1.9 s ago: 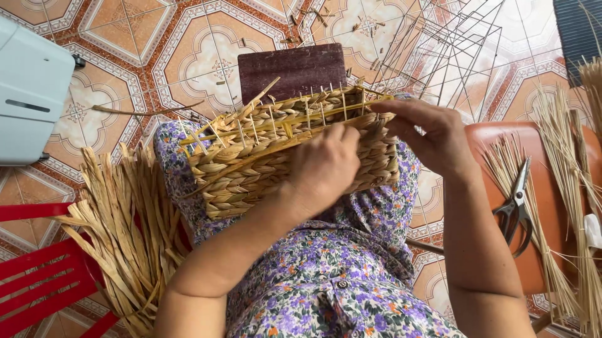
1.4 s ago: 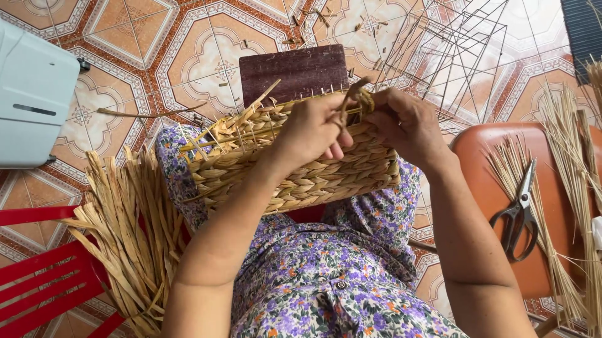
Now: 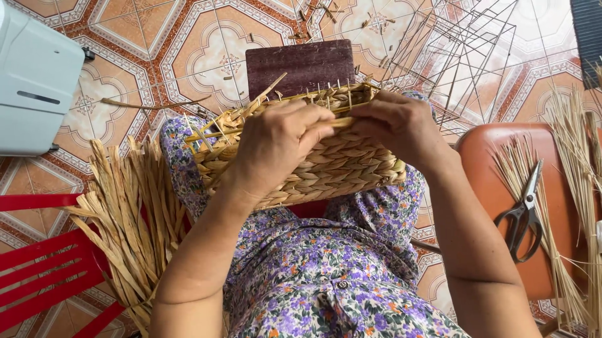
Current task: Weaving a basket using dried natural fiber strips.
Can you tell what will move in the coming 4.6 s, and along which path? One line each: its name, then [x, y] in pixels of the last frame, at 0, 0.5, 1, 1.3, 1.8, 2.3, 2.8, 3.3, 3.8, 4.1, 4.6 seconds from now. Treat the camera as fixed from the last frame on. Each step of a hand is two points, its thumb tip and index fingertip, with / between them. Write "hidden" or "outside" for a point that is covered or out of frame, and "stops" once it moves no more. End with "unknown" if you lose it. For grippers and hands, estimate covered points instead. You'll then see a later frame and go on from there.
woven rectangular basket: [296, 150] [299, 150] [301, 148] [301, 149] [302, 150] [303, 151] [306, 148] [309, 149] [307, 149] [299, 153] [312, 145]
dried fiber strip: [340, 122] [292, 101] [335, 125] [254, 141] [323, 130] [370, 86] [329, 121] [329, 122] [341, 159] [328, 168] [339, 154]
left hand: [334, 134]/[329, 123] [360, 106]/[359, 101] [323, 135]/[308, 139] [346, 157]/[335, 129] [329, 141]/[334, 132] [352, 119]/[347, 114] [318, 133]/[305, 129] [302, 136]/[288, 131] [314, 203]/[306, 190] [275, 223]/[274, 210] [140, 211]/[133, 211]
right hand: [356, 128]/[350, 109] [369, 112]/[373, 104] [362, 116]/[354, 111] [364, 104]/[367, 102] [348, 130]/[340, 113] [364, 111]/[360, 105] [342, 125]/[339, 114] [349, 126]/[352, 113] [348, 115]/[352, 110] [363, 111]/[363, 94] [458, 123]/[450, 118]

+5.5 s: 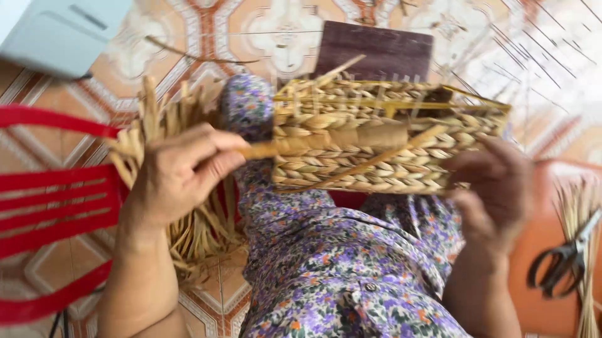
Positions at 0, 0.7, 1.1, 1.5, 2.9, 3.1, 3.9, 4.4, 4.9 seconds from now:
woven rectangular basket: [386, 137] [386, 137] [371, 133] stops
long dried fiber strip: [315, 143] [300, 154] [297, 146] [296, 142] [260, 141] [258, 154] [259, 181] [265, 182] [247, 200]
left hand: [237, 146]/[234, 140] [405, 170]/[409, 152] [419, 117]/[417, 108] [415, 127]/[417, 108] [391, 113]/[381, 104] [412, 116]/[396, 98] [380, 120]/[376, 112] [379, 120]/[383, 117] [379, 130]/[383, 114]
right hand: [452, 183]/[487, 140] [450, 148]/[449, 138] [428, 126]/[442, 128] [420, 142]/[434, 137] [403, 116]/[409, 107] [410, 106]/[419, 100] [406, 117]/[401, 107] [411, 105]/[417, 100] [410, 101]/[416, 98]

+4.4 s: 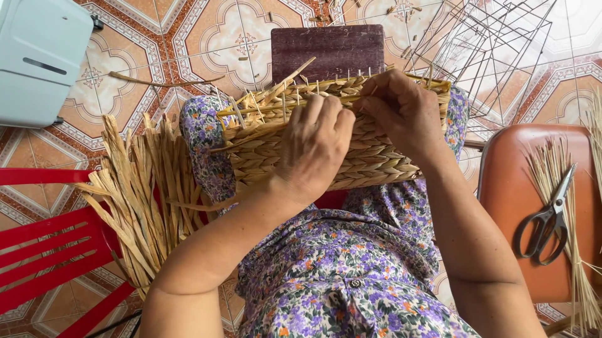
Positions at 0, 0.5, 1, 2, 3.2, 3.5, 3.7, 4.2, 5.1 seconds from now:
woven rectangular basket: [336, 135] [338, 133] [336, 136] [340, 138] [331, 147] [333, 146] [325, 153] [329, 149] [329, 157]
long dried fiber strip: [235, 199] [220, 220] [236, 179] [252, 102] [319, 167] [314, 157] [303, 155] [322, 174] [333, 141]
left hand: [338, 119]/[339, 115] [340, 128]/[338, 113] [339, 122]/[337, 101] [321, 125]/[322, 119] [342, 110]/[333, 106] [346, 125]/[338, 111] [342, 127]/[337, 112] [340, 126]/[335, 116] [336, 126]/[331, 113]
right hand: [365, 99]/[369, 94] [363, 96]/[368, 92] [394, 85]/[391, 82] [352, 113]/[346, 100] [337, 107]/[331, 114] [341, 112]/[318, 105] [342, 106]/[333, 109] [333, 101]/[311, 97] [335, 103]/[325, 102]

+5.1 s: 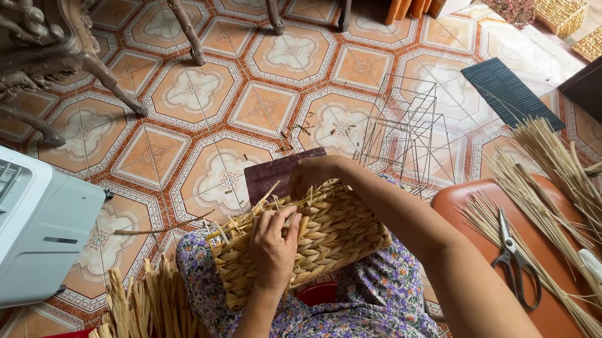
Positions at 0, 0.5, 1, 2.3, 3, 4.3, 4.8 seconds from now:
woven rectangular basket: [301, 244] [296, 225] [298, 226] [291, 221] [299, 222] stops
dried fiber strip: [278, 243] [278, 243] [278, 243] [278, 243] [278, 243] [247, 195] [262, 175]
long dried fiber strip: [301, 230] hidden hidden [246, 300] [267, 301] [241, 242] [258, 233]
left hand: [299, 218]/[292, 209] [287, 218]/[284, 206] [290, 209]/[279, 204] [260, 245]/[253, 218] [270, 206]/[272, 215] [199, 187]/[235, 209] [293, 211]/[291, 209]
right hand: [299, 199]/[292, 200] [301, 167]/[302, 167] [294, 196]/[286, 200] [290, 130]/[287, 129] [306, 197]/[297, 180] [291, 203]/[290, 198] [297, 198]/[297, 193]

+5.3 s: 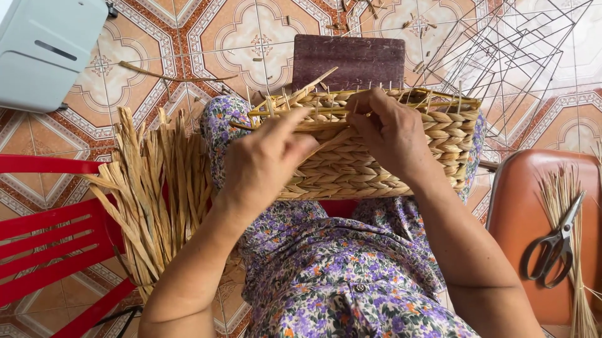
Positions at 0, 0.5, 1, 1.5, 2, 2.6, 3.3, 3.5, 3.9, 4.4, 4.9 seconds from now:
dried fiber strip: [325, 126] [314, 134] [304, 142] [293, 149] hidden hidden hidden hidden hidden hidden hidden
long dried fiber strip: [331, 141] [273, 113] [321, 102] [251, 133] [300, 133] [226, 142] [294, 149] [305, 137] [291, 146] [260, 102] [254, 112]
left hand: [315, 141]/[306, 110] [255, 83]/[288, 127] [338, 136]/[339, 133] [237, 122]/[247, 119] [282, 148]/[285, 144] [330, 106]/[327, 103] [274, 128]/[262, 109] [285, 146]/[294, 122] [285, 153]/[263, 137] [291, 134]/[269, 130] [312, 142]/[311, 141]
right hand: [353, 115]/[356, 108] [339, 124]/[338, 115] [349, 114]/[347, 107] [342, 116]/[345, 109] [326, 138]/[322, 122] [340, 117]/[339, 110] [329, 113]/[327, 108] [346, 100]/[345, 96] [306, 130]/[299, 114] [310, 124]/[311, 116] [313, 121]/[310, 113]

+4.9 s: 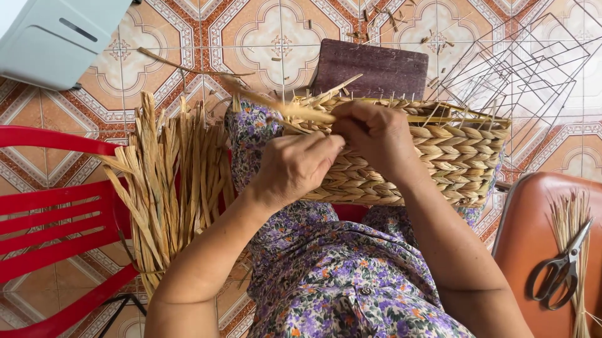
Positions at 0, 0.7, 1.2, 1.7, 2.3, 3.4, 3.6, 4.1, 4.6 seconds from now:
long dried fiber strip: [282, 106] [292, 106] [299, 106] [236, 146] [278, 140] stops
wide dried fiber strip: hidden hidden hidden hidden hidden [126, 129] [126, 129] [126, 129] [144, 171]
left hand: [339, 143]/[338, 141] [311, 150]/[307, 123] [299, 117]/[307, 104] [312, 127]/[310, 114] [222, 121]/[225, 119] [164, 141]/[173, 141] [145, 135]/[153, 141] [185, 134]/[181, 134] [148, 126]/[151, 125]
right hand: [339, 122]/[338, 114] [336, 116]/[339, 105] [319, 117]/[319, 109] [319, 118]/[316, 111] [342, 109]/[340, 98] [406, 136]/[404, 134] [403, 134]/[402, 133] stops

